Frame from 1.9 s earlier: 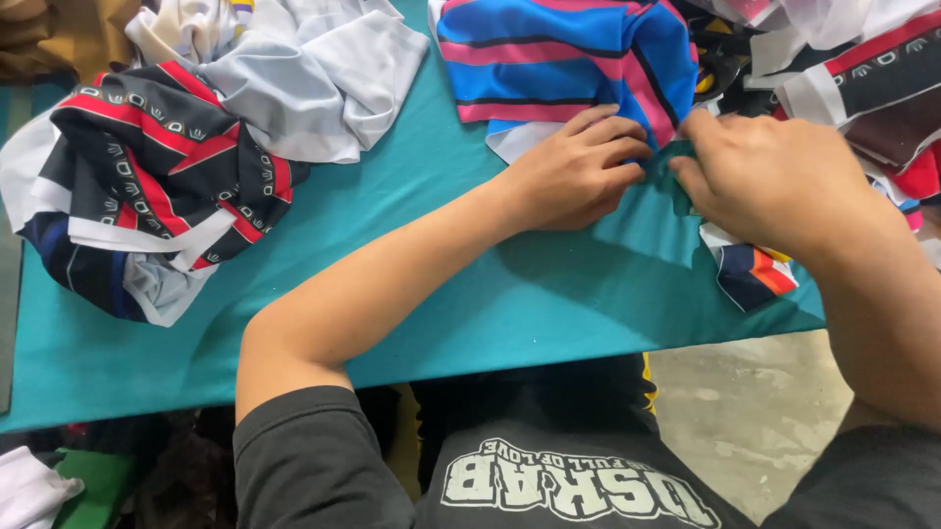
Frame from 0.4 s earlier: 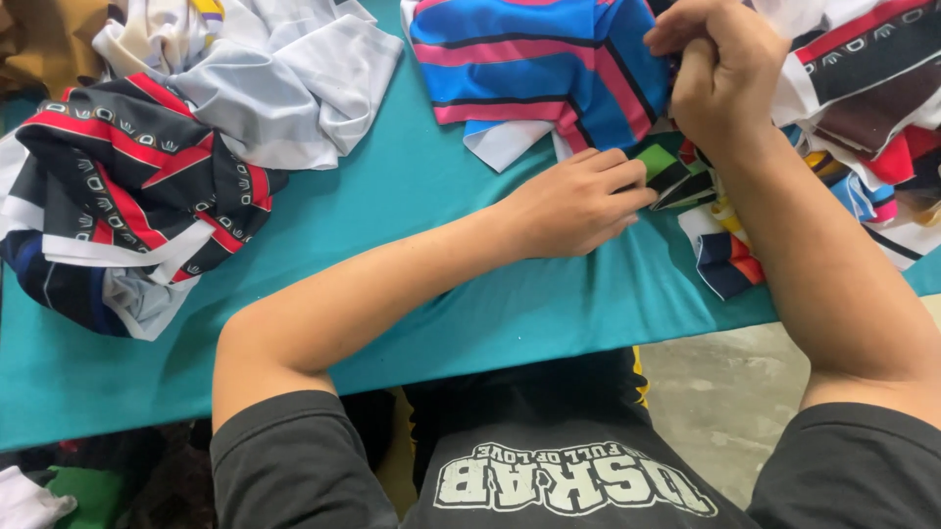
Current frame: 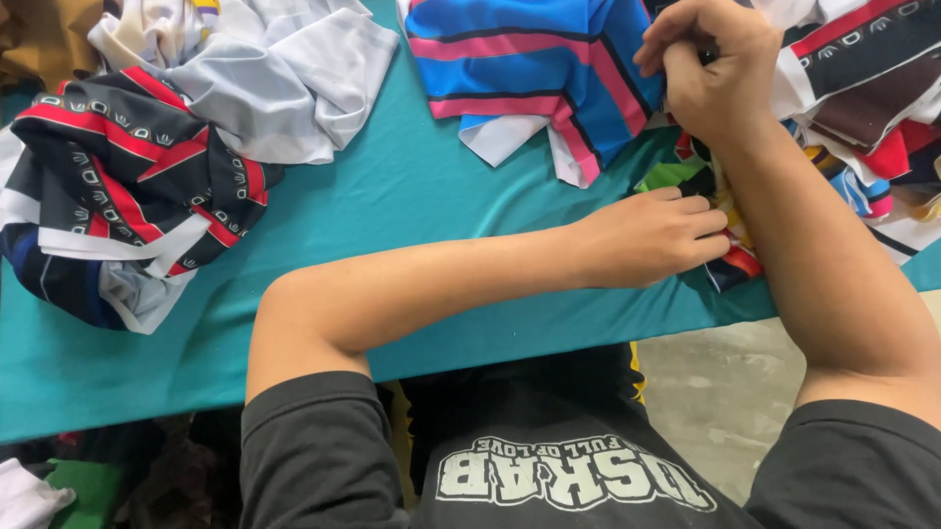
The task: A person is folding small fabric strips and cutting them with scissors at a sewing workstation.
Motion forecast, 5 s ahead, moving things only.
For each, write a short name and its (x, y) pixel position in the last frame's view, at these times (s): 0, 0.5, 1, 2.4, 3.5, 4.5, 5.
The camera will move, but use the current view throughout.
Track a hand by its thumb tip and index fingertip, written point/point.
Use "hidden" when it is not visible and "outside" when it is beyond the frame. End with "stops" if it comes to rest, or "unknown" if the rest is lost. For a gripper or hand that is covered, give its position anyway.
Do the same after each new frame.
navy, orange and red striped fabric strip: (731, 262) (571, 240) (456, 194) (466, 184) (471, 204) (441, 172) (426, 178)
left hand: (693, 237)/(705, 243) (535, 211)/(536, 197) (438, 170)/(445, 156) (457, 190)/(457, 166) (456, 184)/(455, 180) (385, 153)/(412, 143) (337, 123)/(355, 96)
right hand: (684, 37)/(652, 45) (677, 55)/(642, 58) (622, 46)/(590, 57) (484, 149)/(464, 134) (489, 175)/(477, 188) (483, 161)/(481, 166) (475, 218)/(465, 214)

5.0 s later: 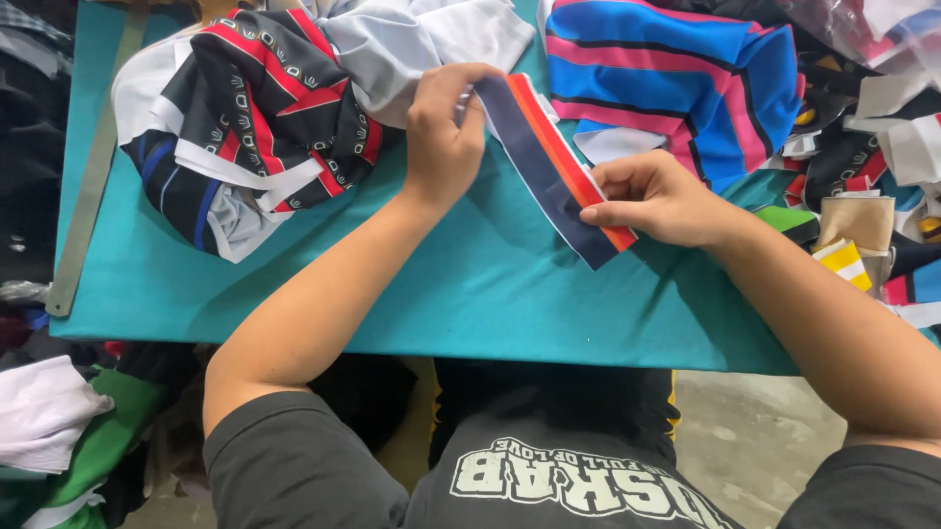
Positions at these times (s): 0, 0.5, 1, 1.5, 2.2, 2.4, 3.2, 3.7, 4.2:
navy, orange and red striped fabric strip: (553, 169) (585, 176) (579, 178) (574, 170) (550, 167) (548, 159) (494, 124) (570, 190) (548, 176)
left hand: (471, 101)/(498, 78) (565, 166)/(577, 169) (573, 186)/(580, 170) (540, 148)/(575, 141) (518, 156)/(548, 153) (486, 124)/(521, 138) (406, 82)/(415, 33) (564, 206)/(593, 144) (499, 160)/(499, 159)
right hand: (583, 218)/(570, 212) (590, 191)/(575, 182) (598, 188)/(582, 201) (602, 186)/(583, 187) (552, 213)/(556, 216) (570, 211)/(574, 206) (589, 211)/(571, 205) (582, 225)/(570, 228) (590, 195)/(583, 195)

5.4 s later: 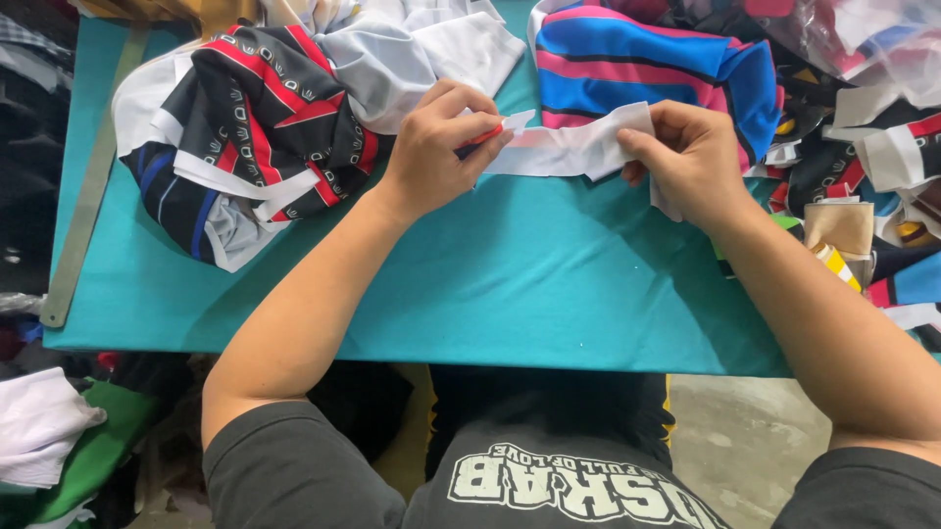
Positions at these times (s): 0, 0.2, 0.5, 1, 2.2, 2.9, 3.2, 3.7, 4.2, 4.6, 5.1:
navy, orange and red striped fabric strip: (556, 148) (557, 150) (531, 171) (539, 177) (564, 144) (551, 171) (551, 173) (583, 183) (606, 179) (616, 176) (638, 165)
left hand: (510, 129)/(497, 136) (525, 157)/(523, 161) (557, 199)/(562, 188) (557, 195)/(552, 185) (510, 183)/(496, 169) (438, 215)/(434, 207) (444, 212)/(455, 178) (479, 227)/(479, 202) (491, 255)/(496, 231) (475, 244)/(520, 235) (533, 260)/(545, 272)
right hand: (619, 134)/(620, 137) (606, 142)/(603, 145) (577, 173)/(578, 174) (567, 187)/(564, 187) (669, 102)/(662, 108) (675, 122)/(672, 125) (673, 120)/(670, 124) (713, 116)/(701, 124) (732, 88)/(728, 94) (720, 74)/(725, 78) (751, 57)/(751, 56)

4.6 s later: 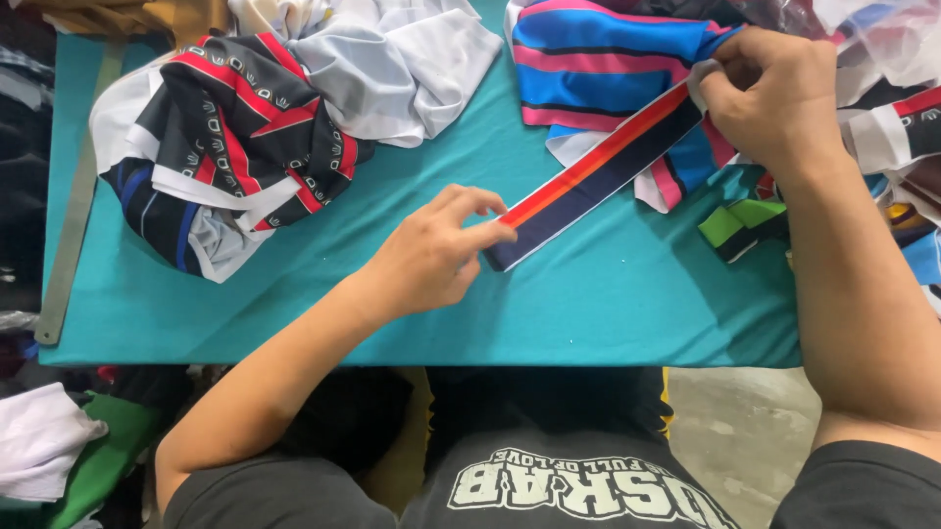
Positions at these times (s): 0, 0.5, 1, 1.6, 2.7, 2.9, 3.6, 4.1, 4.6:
navy, orange and red striped fabric strip: (600, 173) (620, 162) (603, 187) (579, 224) (575, 228) (578, 222) (565, 202) (586, 196) (569, 202)
left hand: (461, 248)/(505, 238) (518, 263)/(530, 275) (571, 275)/(582, 285) (566, 220)/(576, 203) (576, 223)/(583, 191) (563, 206)/(567, 180) (549, 191)/(551, 185) (556, 196)/(551, 166) (561, 221)/(550, 147)
right hand: (702, 66)/(707, 70) (731, 47)/(731, 46) (657, 98)/(653, 103) (580, 199)/(569, 204) (577, 232)/(569, 231) (565, 241)/(553, 205) (560, 209)/(559, 187) (576, 202)/(586, 205) (583, 204)/(576, 197)

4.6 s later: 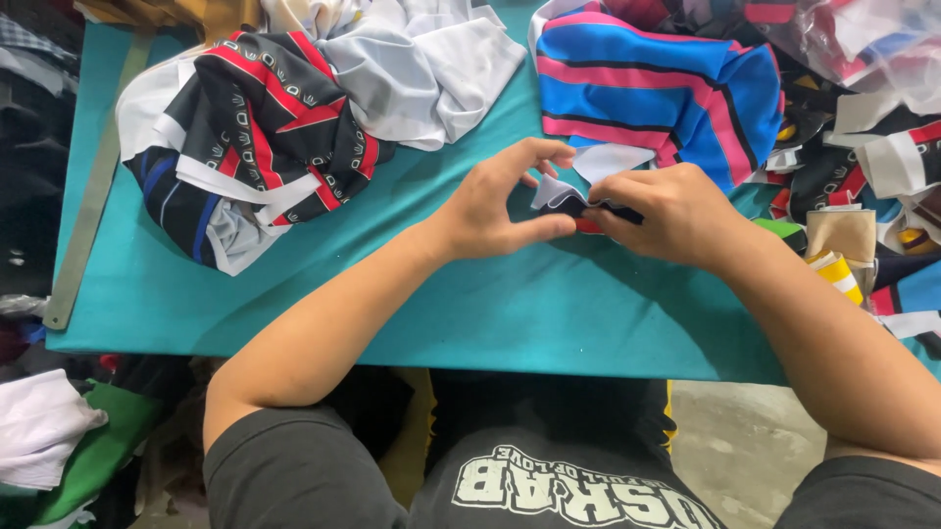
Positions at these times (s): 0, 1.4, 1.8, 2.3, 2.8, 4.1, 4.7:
navy, orange and red striped fabric strip: (585, 207) (573, 161) (573, 140) (577, 138) (581, 140) (560, 185) (570, 198)
left hand: (578, 225)/(571, 152) (519, 156)/(521, 133) (514, 142)/(490, 112) (508, 141)/(497, 132) (503, 148)/(527, 142) (560, 193)/(566, 152) (559, 205)/(573, 176)
right hand: (597, 210)/(591, 203) (605, 184)/(613, 159) (626, 138)/(639, 143) (637, 129)/(646, 134) (640, 123)/(640, 124) (576, 193)/(562, 186) (573, 201)/(566, 184)

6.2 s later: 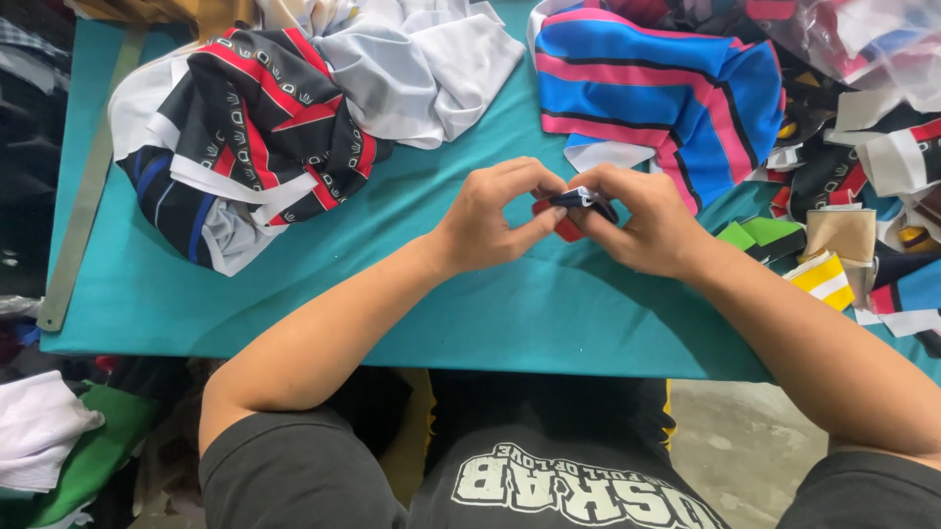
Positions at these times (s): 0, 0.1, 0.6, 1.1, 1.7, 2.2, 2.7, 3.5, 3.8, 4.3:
navy, orange and red striped fabric strip: (572, 209) (571, 207) (566, 218) (572, 200) (567, 208) (562, 207) (565, 200) (562, 195) (560, 192) (567, 189)
left hand: (563, 207)/(571, 192) (568, 208)/(571, 176) (560, 208)/(564, 186) (565, 200)/(559, 184) (554, 193)/(553, 183) (552, 194)/(549, 184) (550, 203)/(546, 192) (549, 208)/(555, 182) (551, 202)/(548, 175) (567, 199)/(563, 176)
right hand: (571, 208)/(563, 196) (577, 204)/(569, 197) (568, 214)/(564, 213) (569, 188)/(566, 193) (577, 193)/(566, 184) (581, 197)/(554, 190) (570, 198)/(560, 177) (583, 192)/(559, 188) (580, 199)/(563, 198) (571, 200)/(574, 179)

